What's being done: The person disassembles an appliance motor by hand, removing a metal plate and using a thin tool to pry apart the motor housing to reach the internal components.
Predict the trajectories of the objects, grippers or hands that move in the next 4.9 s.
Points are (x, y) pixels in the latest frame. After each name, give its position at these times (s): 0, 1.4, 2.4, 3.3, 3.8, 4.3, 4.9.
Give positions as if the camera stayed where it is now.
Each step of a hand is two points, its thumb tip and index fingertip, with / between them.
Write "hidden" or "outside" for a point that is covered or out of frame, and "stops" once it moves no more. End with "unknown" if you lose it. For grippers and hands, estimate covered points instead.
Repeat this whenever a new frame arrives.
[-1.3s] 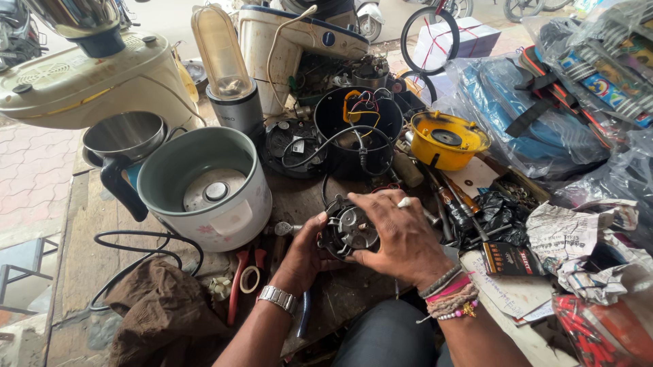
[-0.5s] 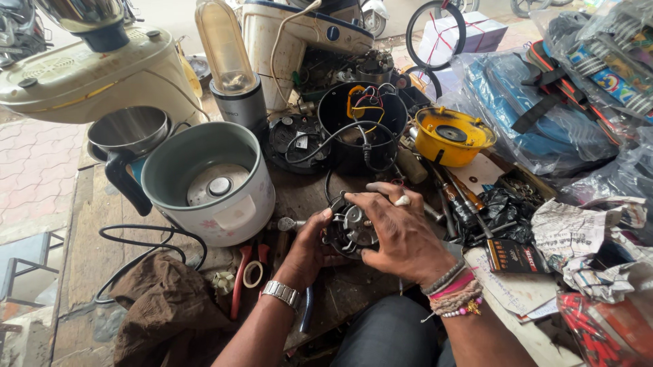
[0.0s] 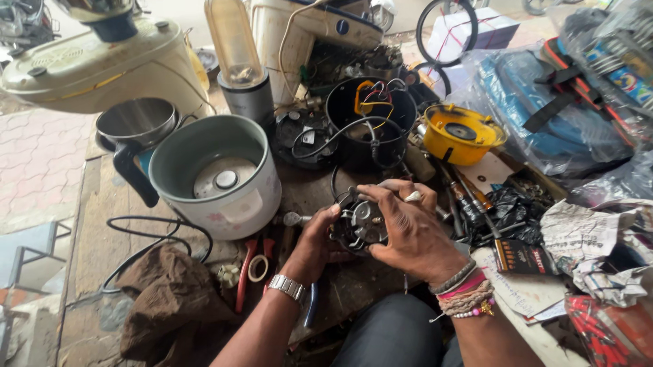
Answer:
electric motor body: (350, 228) (349, 229) (358, 217) (356, 207) (357, 202) (355, 203) (350, 200)
metal motor end bracket: (367, 220) (364, 220) (376, 205) (358, 177) (358, 175) (357, 177) (378, 196)
left hand: (334, 208)/(348, 209) (332, 208)/(348, 209) (337, 199)/(344, 204) (324, 175)/(360, 212) (327, 174)/(361, 212) (326, 177)/(358, 215) (349, 195)/(325, 184)
right hand: (374, 247)/(362, 185) (366, 248)/(358, 189) (388, 215)/(392, 191) (383, 193)/(386, 161) (384, 187)/(382, 164) (384, 190)/(383, 164) (383, 222)/(391, 179)

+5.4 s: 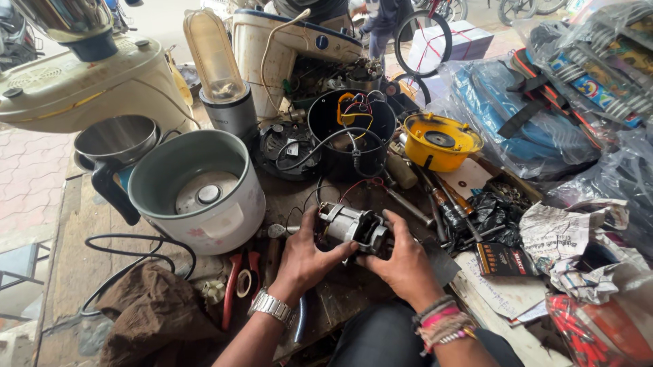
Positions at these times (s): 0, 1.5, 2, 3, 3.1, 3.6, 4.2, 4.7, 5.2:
electric motor body: (343, 223) (329, 217) (325, 217) (324, 219) (324, 220) (328, 220) (328, 232) (333, 234) (318, 220)
metal motor end bracket: (374, 236) (364, 228) (358, 232) (357, 237) (357, 238) (359, 228) (344, 225) (369, 201) (395, 226)
left hand: (353, 247)/(314, 205) (334, 234)/(318, 202) (340, 245)/(312, 198) (334, 244)/(305, 201) (333, 243)/(304, 202) (311, 232)/(312, 207) (347, 263)/(320, 203) (342, 262)/(316, 204) (335, 248)/(309, 207)
right hand: (361, 256)/(390, 210) (346, 241)/(371, 208) (344, 254)/(365, 203) (346, 253)/(360, 213) (345, 252)/(359, 211) (349, 244)/(364, 204) (337, 242)/(358, 198) (364, 221)/(390, 180) (391, 233)/(405, 206)

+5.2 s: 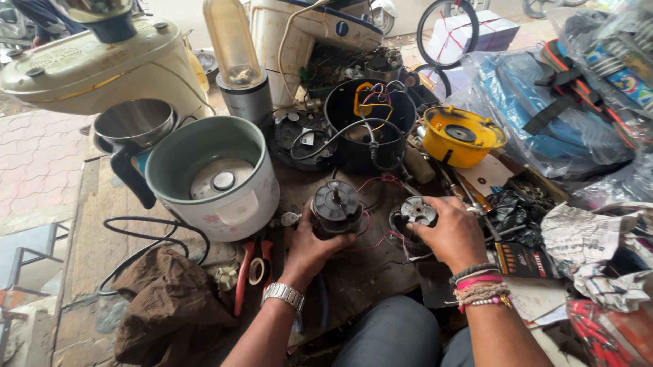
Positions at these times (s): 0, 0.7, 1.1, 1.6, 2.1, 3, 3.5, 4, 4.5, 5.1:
right hand: (410, 225)/(425, 197) (350, 222)/(371, 185) (326, 220)/(336, 191) (325, 224)/(351, 176) (350, 246)/(348, 208) (193, 329)/(192, 327) (532, 181)/(529, 166) (542, 183)/(533, 176) (538, 188)/(525, 180) (539, 175)/(539, 169)

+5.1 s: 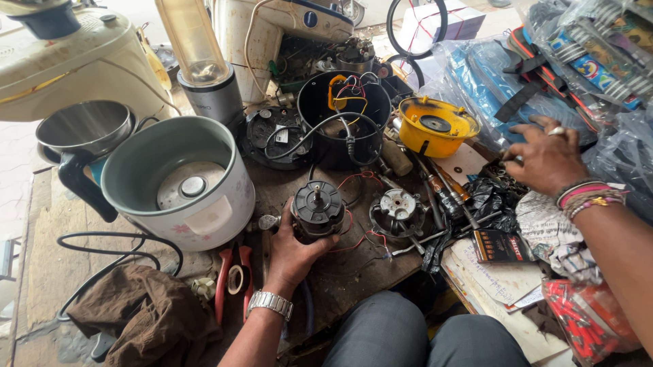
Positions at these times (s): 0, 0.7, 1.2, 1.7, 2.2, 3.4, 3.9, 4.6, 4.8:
right hand: (509, 166)/(508, 160) (379, 263)/(372, 255) (378, 236)/(373, 227) (326, 193)/(323, 181) (324, 207)/(324, 188) (385, 268)/(381, 258) (371, 268)/(375, 257) (525, 180)/(516, 179) (519, 175)/(513, 170)

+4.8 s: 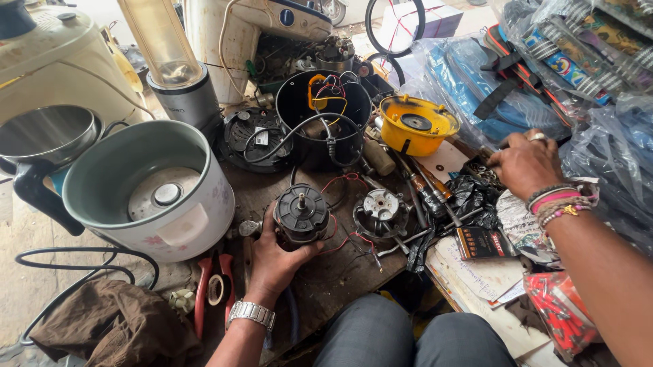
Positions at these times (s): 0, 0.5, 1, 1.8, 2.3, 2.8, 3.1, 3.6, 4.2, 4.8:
electric motor body: (301, 214) (300, 214) (298, 213) (298, 219) (300, 220) (297, 220) (302, 219) (299, 222) (297, 227) (298, 228)
metal motor end bracket: (381, 210) (381, 210) (381, 210) (381, 210) (381, 210) (381, 210) (381, 210) (365, 214) (284, 218) (286, 214)
right hand: (494, 171)/(489, 167) (485, 165)/(479, 165) (490, 166)/(484, 161) (335, 191)/(338, 184) (302, 210)/(302, 195) (301, 216)/(303, 202) (392, 175)/(388, 165) (364, 227)/(373, 187) (291, 226)/(333, 157) (286, 228)/(318, 173)

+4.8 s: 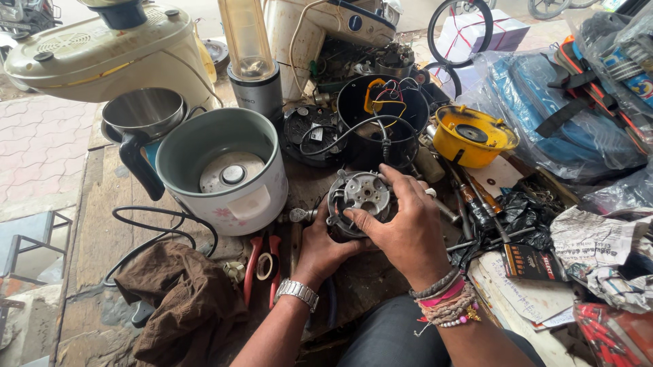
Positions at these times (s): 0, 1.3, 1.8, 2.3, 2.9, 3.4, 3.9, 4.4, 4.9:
electric motor body: (352, 218) (349, 216) (355, 213) (356, 213) (348, 213) (347, 211) (347, 211) (353, 213) (344, 205)
metal motor end bracket: (363, 197) (366, 201) (368, 200) (368, 198) (356, 189) (349, 187) (352, 187) (359, 192) (348, 182)
thick steel rod tool: (447, 211) (447, 211) (447, 211) (447, 211) (437, 197) (433, 191) (408, 184) (384, 181) (453, 182)
left hand: (370, 244)/(338, 191) (365, 240)/(338, 194) (353, 238)/(339, 189) (334, 178)/(359, 197) (322, 174)/(348, 197) (318, 173)/(348, 201) (319, 173)/(352, 196) (329, 175)/(353, 198) (316, 173)/(346, 196)
right hand: (349, 213)/(386, 165) (341, 237)/(379, 170) (349, 233)/(378, 169) (352, 231)/(375, 166) (410, 185)/(423, 156) (441, 202)/(448, 199) (405, 208)/(410, 193) (385, 207)/(399, 195) (455, 209)/(464, 200)

